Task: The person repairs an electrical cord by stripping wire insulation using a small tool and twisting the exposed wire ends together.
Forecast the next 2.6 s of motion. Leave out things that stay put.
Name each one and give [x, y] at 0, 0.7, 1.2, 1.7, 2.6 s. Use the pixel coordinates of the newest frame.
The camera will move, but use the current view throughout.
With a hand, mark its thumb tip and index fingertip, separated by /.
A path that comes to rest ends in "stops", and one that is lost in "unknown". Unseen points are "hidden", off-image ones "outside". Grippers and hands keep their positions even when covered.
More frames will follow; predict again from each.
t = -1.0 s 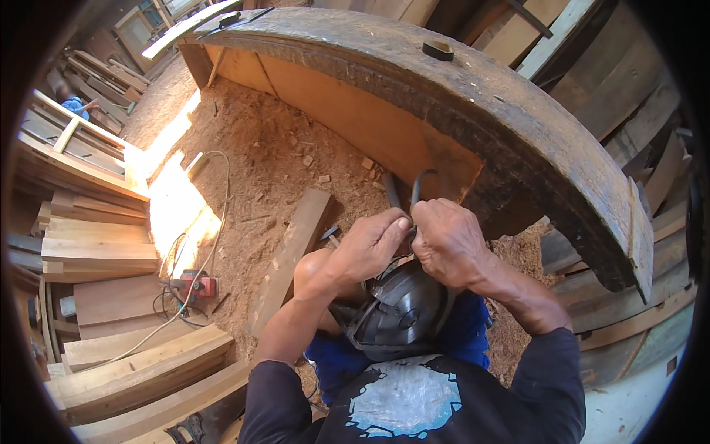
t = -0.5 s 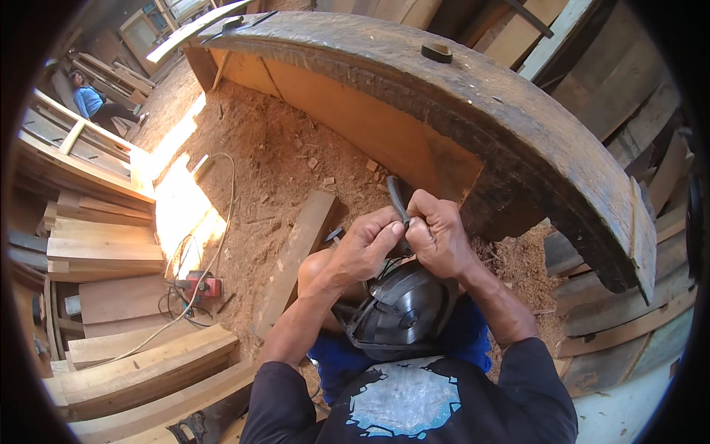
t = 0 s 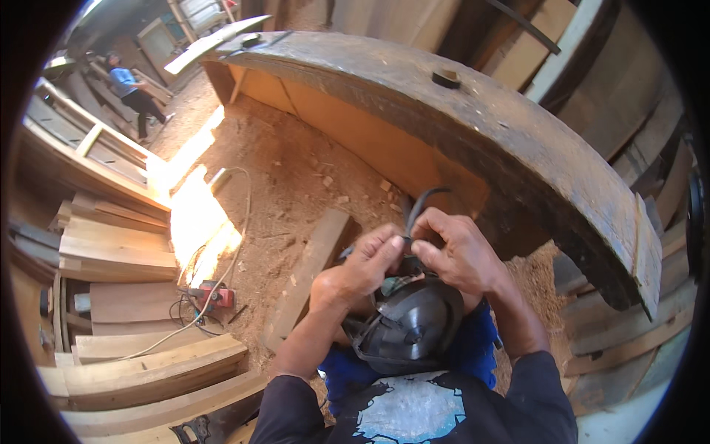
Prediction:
black electrical cord: [414, 214] [432, 213] [416, 216] [418, 204] [410, 220]
left hand: [401, 240]/[405, 251] [425, 235]/[423, 246] [408, 230]/[409, 245] [392, 238]/[399, 246] [390, 234]/[394, 246]
right hand: [418, 246]/[426, 241] [429, 245]/[434, 238] [432, 423]/[409, 410] [400, 252]/[385, 227] [434, 241]/[431, 204]

